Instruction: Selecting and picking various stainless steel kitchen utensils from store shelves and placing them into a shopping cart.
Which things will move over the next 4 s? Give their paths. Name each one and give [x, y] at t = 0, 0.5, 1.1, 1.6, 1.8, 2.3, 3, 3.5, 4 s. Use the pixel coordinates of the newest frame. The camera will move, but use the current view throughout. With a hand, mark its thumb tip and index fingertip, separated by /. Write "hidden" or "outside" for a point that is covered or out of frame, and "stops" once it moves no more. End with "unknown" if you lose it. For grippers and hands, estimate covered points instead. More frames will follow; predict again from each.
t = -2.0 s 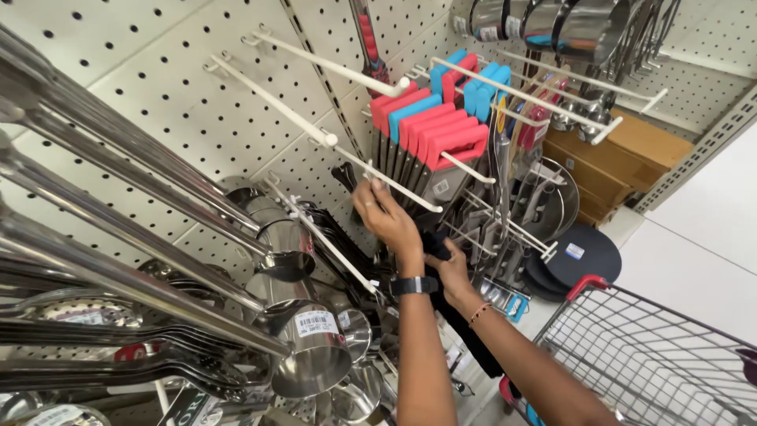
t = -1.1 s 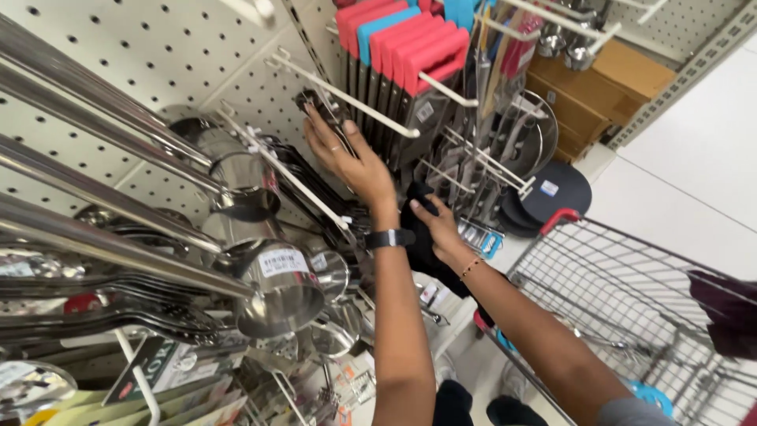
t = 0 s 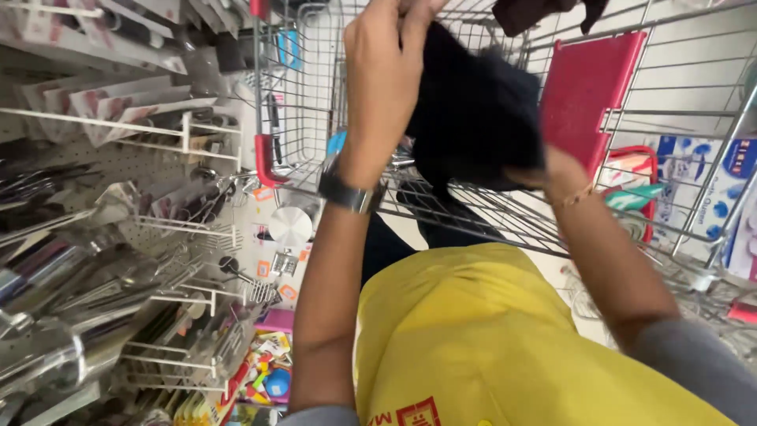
black cloth: [473, 112] [472, 114] [452, 119] [398, 149] [363, 140] [355, 58] [277, 274] [293, 259] [305, 221]
bundle of steel serving forks: hidden [400, 75] [398, 89] [414, 67] [354, 76] [352, 222] [85, 169] [116, 300] [154, 202]
left hand: [428, 0]/[427, 1] [367, 72]/[366, 67] [372, 88]/[372, 87] [358, 121]/[358, 109] [340, 160]/[328, 133] [319, 277]/[296, 247] [155, 303]/[132, 269] outside unknown
right hand: [538, 104]/[489, 100] [478, 140]/[489, 122] [471, 160]/[470, 143] [412, 174]/[406, 135] [361, 181]/[350, 140] [306, 54]/outside [221, 292]/[184, 199] [267, 289]/[218, 191] [277, 254]/[236, 151]

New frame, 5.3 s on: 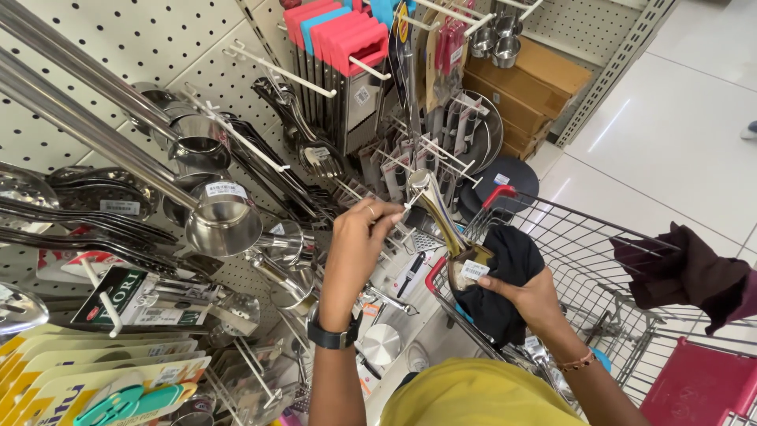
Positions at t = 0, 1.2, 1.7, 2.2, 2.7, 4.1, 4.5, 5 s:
black cloth: [502, 282] [440, 240] [428, 234] [418, 239] [542, 283] [547, 317] [530, 259] [489, 252]
bundle of steel serving forks: [450, 233] [384, 178] [366, 175] [355, 168] [340, 148] stops
bundle of steel serving forks: hidden hidden hidden hidden hidden [531, 277] [499, 295] [456, 228]
left hand: [398, 215]/[399, 206] [335, 51]/[317, 73] [322, 55]/[299, 74] [314, 49]/[298, 57] [441, 183]/[435, 170] [511, 276]/[515, 266] [486, 298]/[487, 272] [442, 271]/[437, 254]
right hand: [481, 282]/[496, 240] [421, 227]/[425, 194] [405, 224]/[409, 189] [399, 232]/[406, 211] [538, 280]/[545, 257] [545, 317]/[546, 330] [534, 246]/[547, 239] [475, 237]/[485, 213]

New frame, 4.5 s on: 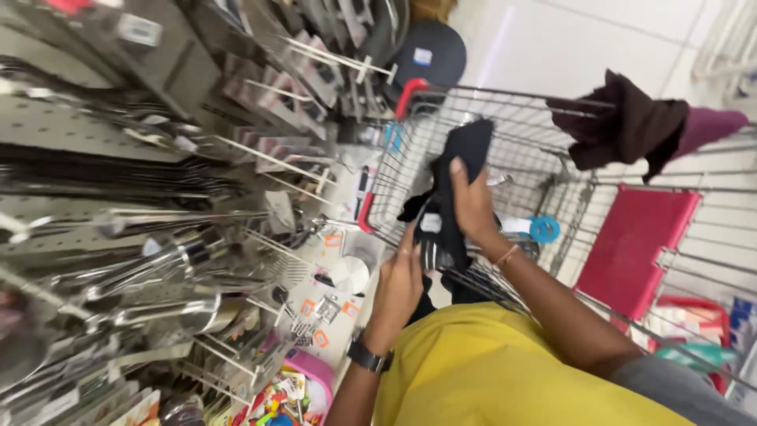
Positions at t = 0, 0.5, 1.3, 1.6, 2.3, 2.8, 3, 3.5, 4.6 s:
black cloth: [455, 178] [391, 222] [412, 251] [375, 248] [266, 195] [294, 190] [325, 189] [546, 201] [523, 218]
bundle of steel serving forks: [438, 219] [364, 168] [361, 215] [322, 199] [190, 134] [158, 126] [160, 126] [166, 128] [166, 128]
bundle of steel serving forks: hidden hidden hidden hidden hidden hidden hidden [464, 201] [460, 171]
left hand: [415, 252]/[409, 219] [350, 255]/[339, 231] [207, 193]/[226, 180] [87, 204]/[85, 200] outside outside outside [413, 160]/[408, 158] [431, 192]/[428, 185]
right hand: [455, 163]/[469, 143] [366, 213]/[369, 169] [387, 267]/[379, 229] [344, 259]/[330, 210] [222, 198]/[207, 149] [264, 185]/[274, 158] [310, 189]/[314, 149] [529, 201]/[553, 174] [517, 219]/[519, 213]

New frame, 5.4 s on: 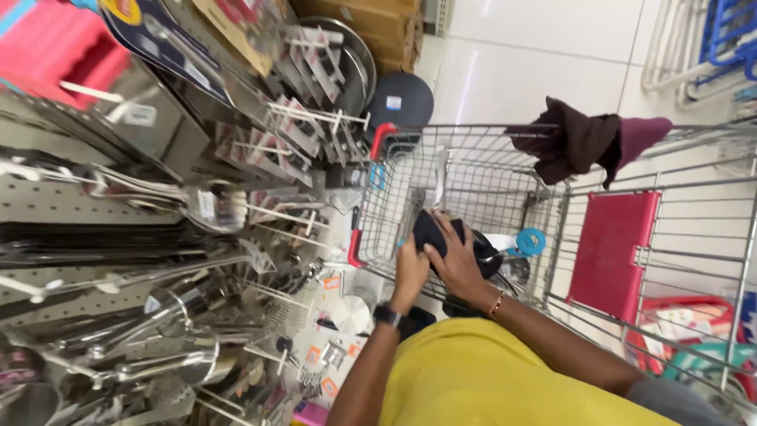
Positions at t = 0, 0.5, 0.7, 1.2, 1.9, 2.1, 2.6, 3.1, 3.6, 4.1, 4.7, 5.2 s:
black cloth: [440, 237] [408, 169] [404, 201] [418, 243] [407, 278] [394, 290] [311, 258] [315, 259] [420, 246] [528, 234] [517, 244] [459, 216]
bundle of steel serving forks: [436, 201] [405, 225] [378, 209] [376, 239] [356, 285] [339, 272] [227, 220] [199, 210] [168, 177] [159, 176] stops
bundle of steel serving forks: hidden hidden hidden hidden hidden hidden hidden hidden hidden [451, 195] [442, 212] [464, 210]
left hand: [422, 249]/[421, 236] [387, 268]/[380, 244] [360, 262]/[347, 240] [355, 245]/[324, 228] [212, 240]/[215, 234] [133, 233]/[141, 231] outside outside [107, 190]/[51, 185] [445, 227]/[440, 227] [434, 224]/[429, 223] [443, 253]/[443, 242]
right hand: [427, 247]/[432, 221] [420, 129]/[396, 133] [373, 225]/[375, 196] [398, 268]/[387, 237] [387, 306]/[370, 270] [372, 293]/[361, 267] [264, 245]/[257, 220] [279, 242]/[276, 222] [414, 217]/[413, 209] [522, 219]/[535, 204] [533, 225]/[541, 226] [458, 225]/[476, 191]

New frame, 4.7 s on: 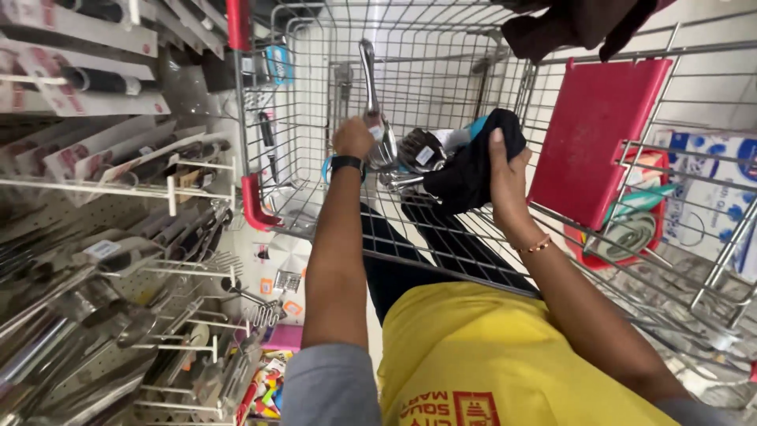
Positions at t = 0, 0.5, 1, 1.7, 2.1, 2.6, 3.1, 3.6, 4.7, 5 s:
black cloth: [475, 163] [396, 161] [248, 235] [222, 344] [282, 312] [303, 299] [299, 310] [186, 327] [176, 277] [91, 321]
bundle of steel serving forks: [375, 112] [402, 148] [315, 281] outside [76, 414] [97, 414] outside outside outside outside
left hand: [367, 131]/[360, 130] [381, 215]/[378, 195] [316, 303]/[310, 277] outside/[34, 408] outside outside unknown
right hand: [498, 138]/[504, 131] [396, 176]/[418, 116] [207, 219]/[189, 189] [232, 368]/[208, 330] [293, 323]/[273, 314] [302, 307]/[290, 293] [295, 315]/[282, 301] [128, 335]/[91, 306] [126, 280]/[100, 241] [42, 362]/outside

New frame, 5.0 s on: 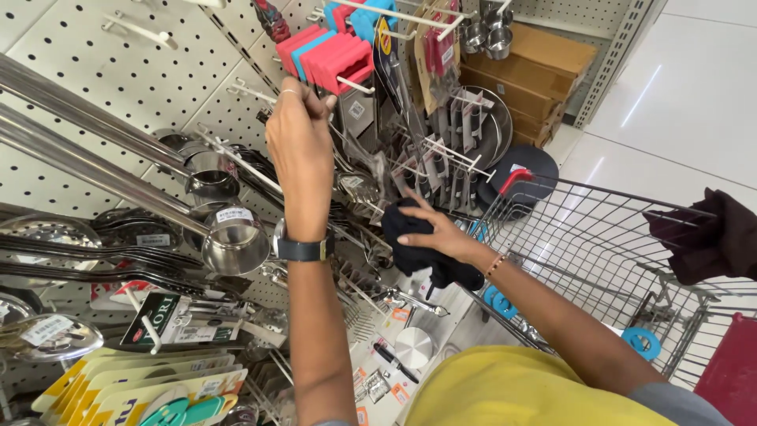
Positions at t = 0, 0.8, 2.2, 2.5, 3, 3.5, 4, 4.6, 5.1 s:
black cloth: [423, 244] [445, 253] [480, 264] [473, 259] [462, 266] [467, 261] [479, 261] [560, 281] [611, 339]
bundle of steel serving forks: [378, 172] [404, 201] [448, 206] [443, 201] [412, 217] [380, 187] [346, 161] [360, 179] hidden
left hand: [323, 97]/[305, 107] [351, 133]/[337, 134] [376, 169]/[369, 168] [387, 163]/[389, 170] [390, 152]/[387, 157] [342, 115]/[339, 119] [300, 98]/[295, 103] [534, 265]/[531, 260] [579, 339]/[572, 335]
right hand: [404, 243]/[396, 214] [417, 241]/[424, 229] [463, 241]/[469, 233] [459, 237]/[470, 231] [449, 246]/[445, 233] [457, 237]/[452, 213] [470, 234]/[464, 215] [585, 244]/[586, 240] [597, 358]/[616, 328]

